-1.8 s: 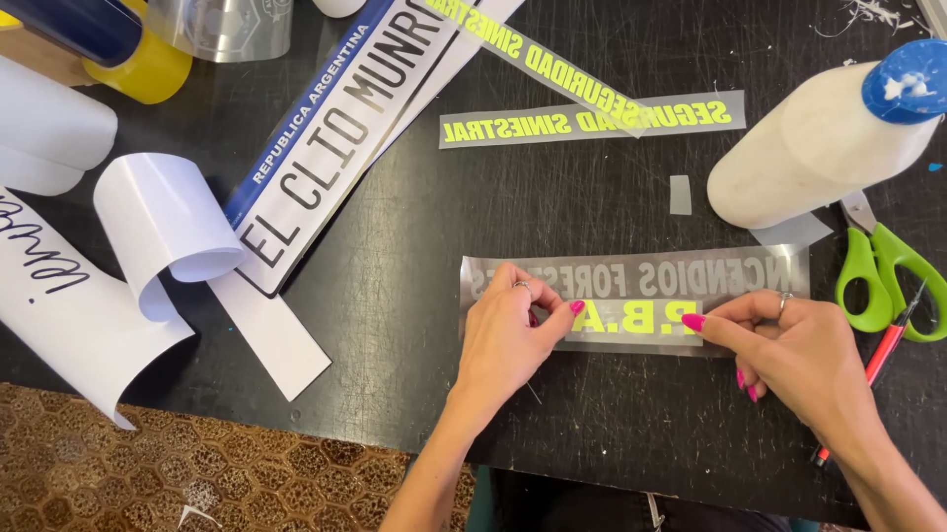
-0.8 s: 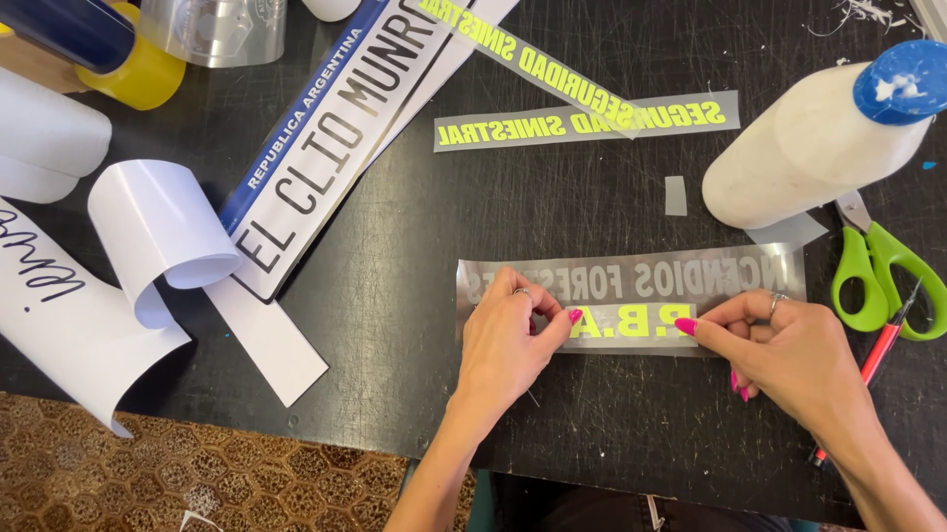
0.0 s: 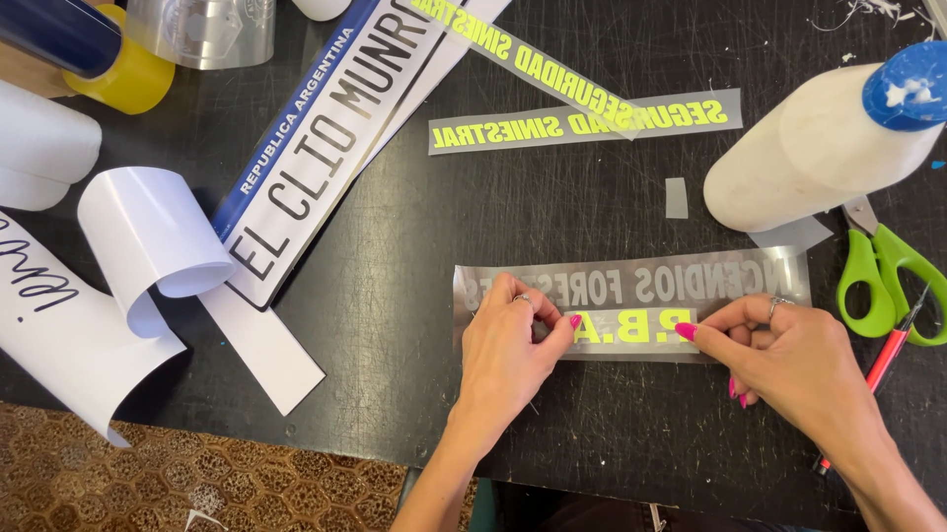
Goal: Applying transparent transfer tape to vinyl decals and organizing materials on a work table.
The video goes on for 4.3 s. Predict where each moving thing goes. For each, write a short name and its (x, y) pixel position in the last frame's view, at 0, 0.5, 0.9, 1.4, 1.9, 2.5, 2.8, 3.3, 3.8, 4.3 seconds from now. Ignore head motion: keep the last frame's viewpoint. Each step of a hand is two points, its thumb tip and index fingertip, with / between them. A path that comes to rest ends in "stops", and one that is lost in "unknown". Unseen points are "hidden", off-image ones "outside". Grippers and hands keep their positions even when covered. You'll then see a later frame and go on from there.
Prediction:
left hand: (564, 318)/(553, 336) (565, 317)/(554, 335) (566, 318)/(553, 334) (564, 323)/(552, 337) (561, 324)/(548, 341) (560, 323)/(540, 322) (558, 322)/(539, 318) (544, 377)/(551, 330) (563, 378)/(560, 329) (560, 377)/(557, 328)
right hand: (694, 334)/(704, 356) (691, 332)/(702, 351) (691, 334)/(702, 353) (688, 334)/(698, 351) (691, 337)/(708, 347) (715, 382)/(672, 322) (730, 383)/(666, 320) (731, 385)/(671, 325) stops

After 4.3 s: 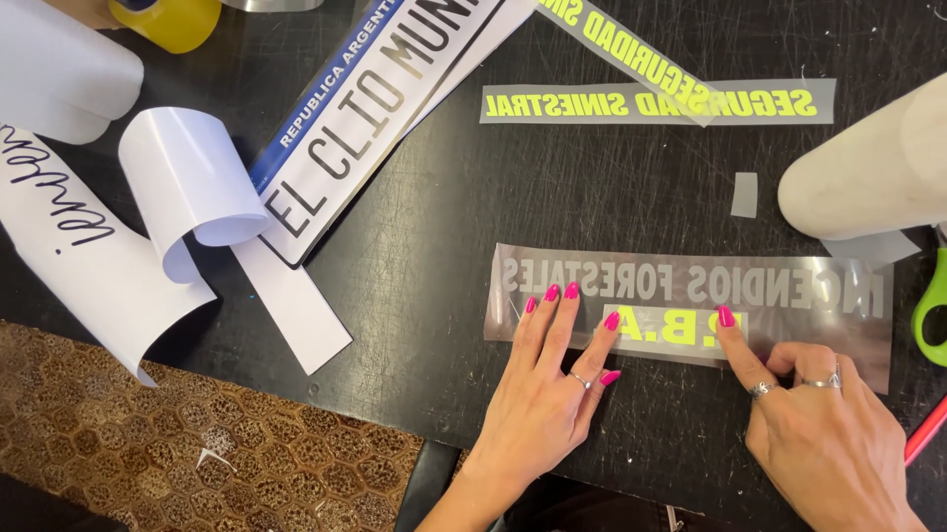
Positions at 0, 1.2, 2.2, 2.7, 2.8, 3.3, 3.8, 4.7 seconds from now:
left hand: (607, 368)/(615, 317) (605, 363)/(618, 314) (606, 359)/(623, 310) (608, 361)/(623, 310) (607, 358)/(624, 309) (608, 360)/(624, 312) (608, 364)/(620, 313) (546, 385)/(547, 356)
right hand: (786, 398)/(727, 330) (793, 410)/(749, 330) (792, 414)/(734, 339) (790, 413)/(734, 340) (795, 412)/(736, 341) (782, 401)/(726, 324) (630, 430)/(674, 307) (905, 510)/(900, 441)

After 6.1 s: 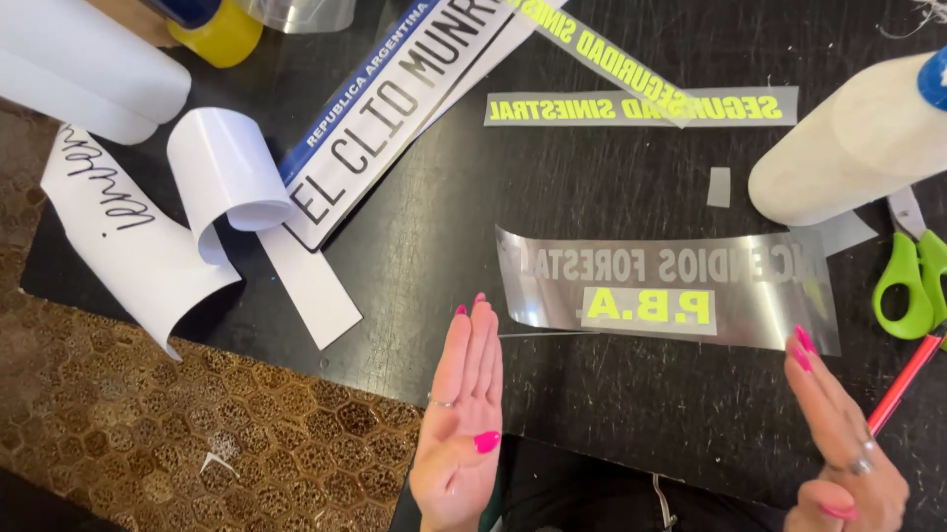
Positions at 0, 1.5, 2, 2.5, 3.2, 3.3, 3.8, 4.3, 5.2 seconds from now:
neon yellow P.B.A. decal: (650, 307) (650, 307) (658, 312) (667, 311) (665, 318) (674, 315) (707, 309) (706, 339) (693, 343)
clear INCENDIOS FORESTALES sheet: (663, 288) (663, 288) (663, 288) (663, 288) (667, 295) (679, 294) (719, 349) (715, 367) (669, 362)
left hand: (499, 442)/(464, 321) (583, 381)/(537, 288) (618, 375)/(610, 303) (589, 380)/(540, 307) (517, 297)/(526, 289) (510, 300)/(515, 289) (519, 332)/(523, 336) (504, 343)/(517, 357) (570, 275)/(602, 270)
right hand: (796, 461)/(767, 372) (825, 377)/(785, 293) (628, 403)/(648, 288) (772, 463)/(779, 325) (858, 343)/(853, 319) (883, 336)/(879, 316) outside/(942, 336) outside (801, 375)/(798, 291)

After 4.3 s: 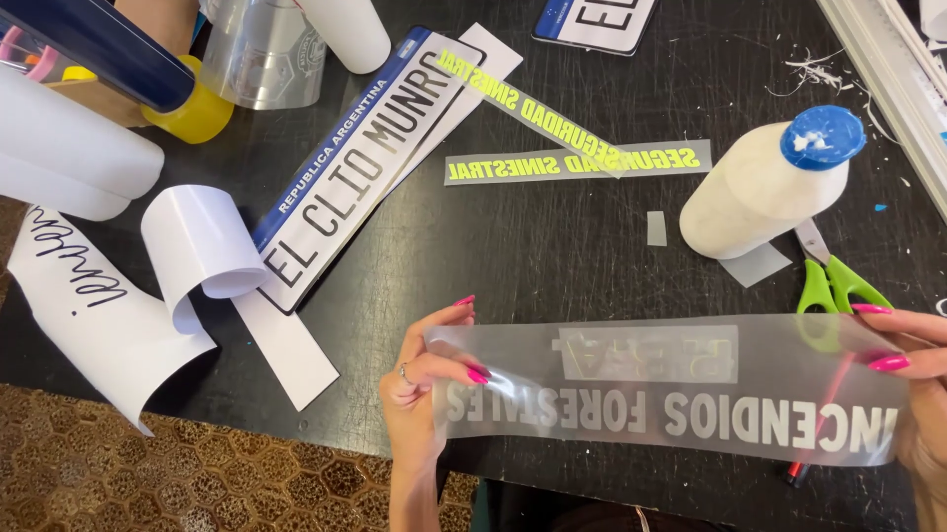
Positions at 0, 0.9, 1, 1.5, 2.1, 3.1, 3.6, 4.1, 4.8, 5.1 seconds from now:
neon yellow P.B.A. decal: (648, 355) (627, 360) (649, 358) (614, 315) (598, 330) (610, 320) stops
clear INCENDIOS FORESTALES sheet: (658, 380) (605, 381) (624, 373) (586, 314) (576, 315) (589, 303) stops
left hand: (464, 375)/(478, 387) (520, 308)/(544, 302) (516, 268)/(574, 282) (539, 295)/(526, 244) (553, 358)/(567, 345) (564, 347)/(569, 304) (567, 350)/(567, 305) (565, 348)/(568, 308) (570, 353)/(571, 296) (571, 348)/(565, 290)
right hand: (904, 346)/(884, 366) (727, 379)/(715, 305) (641, 341)/(627, 296) (647, 253)/(637, 243) (643, 297)/(634, 283) (652, 291)/(644, 279) stops

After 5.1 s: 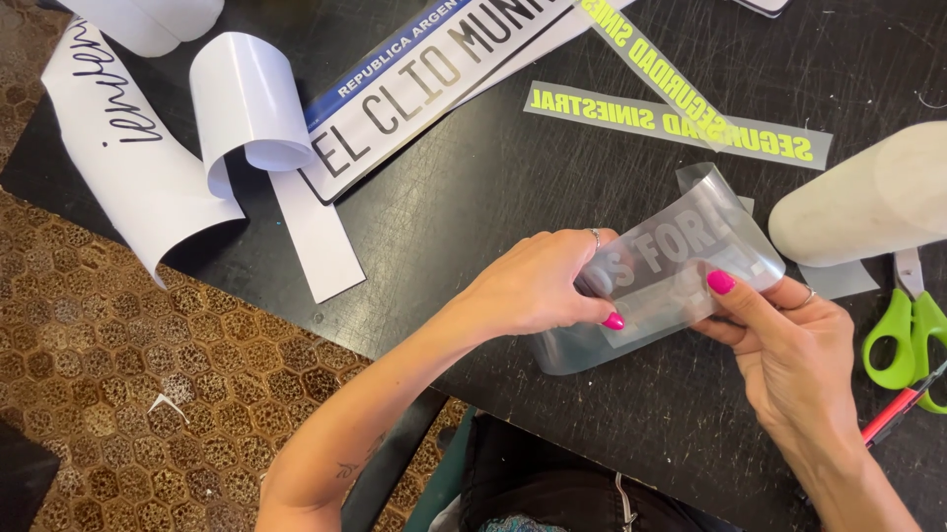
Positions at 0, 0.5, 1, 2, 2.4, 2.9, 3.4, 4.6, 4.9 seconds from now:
left hand: (616, 322)/(621, 262) (615, 324)/(619, 284) (616, 321)/(630, 272) (614, 314)/(632, 270) (616, 312)/(635, 262) (617, 312)/(631, 249) (623, 313)/(633, 262) (624, 319)/(629, 268) (620, 316)/(629, 271)

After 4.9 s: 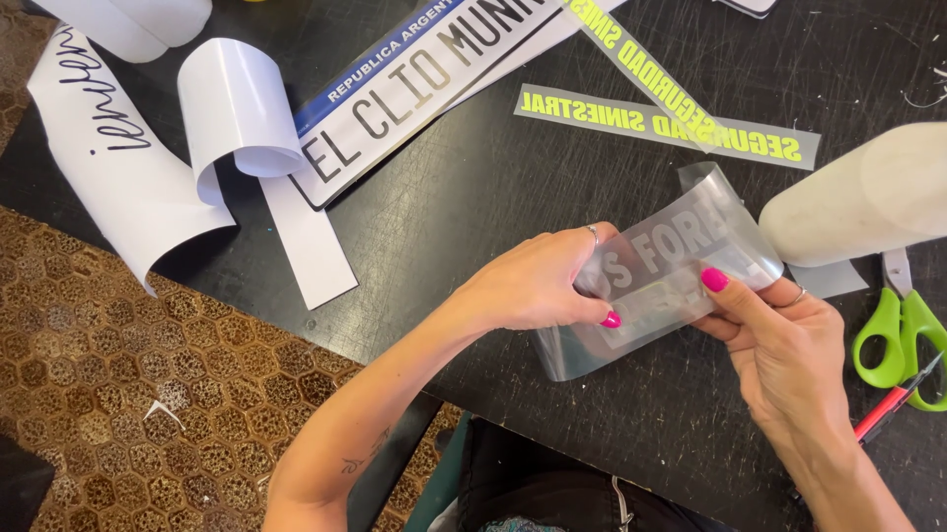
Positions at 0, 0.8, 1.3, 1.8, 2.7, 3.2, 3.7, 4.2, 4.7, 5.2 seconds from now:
neon yellow P.B.A. decal: (661, 303) (670, 289) (656, 282) (674, 276) (605, 292) (560, 229) (766, 138) (840, 153) (911, 163) outside
clear INCENDIOS FORESTALES sheet: (654, 279) (652, 270) (638, 267) (640, 268) (583, 284) (536, 212) (745, 120) (807, 133) (834, 120) (834, 120)
left hand: (610, 320)/(619, 274) (621, 294)/(620, 271) (607, 241)/(578, 274) (555, 217)/(553, 134) (469, 349)/(433, 295) (398, 233)/(404, 196) (609, 73)/(635, 39) (781, 43)/(761, 14) outside outside
right hand: (712, 276)/(712, 263) (742, 273)/(715, 264) (895, 266)/(722, 252) (708, 343)/(696, 311) (798, 311)/outside (768, 300)/(900, 218) outside/(899, 344) outside outside outside

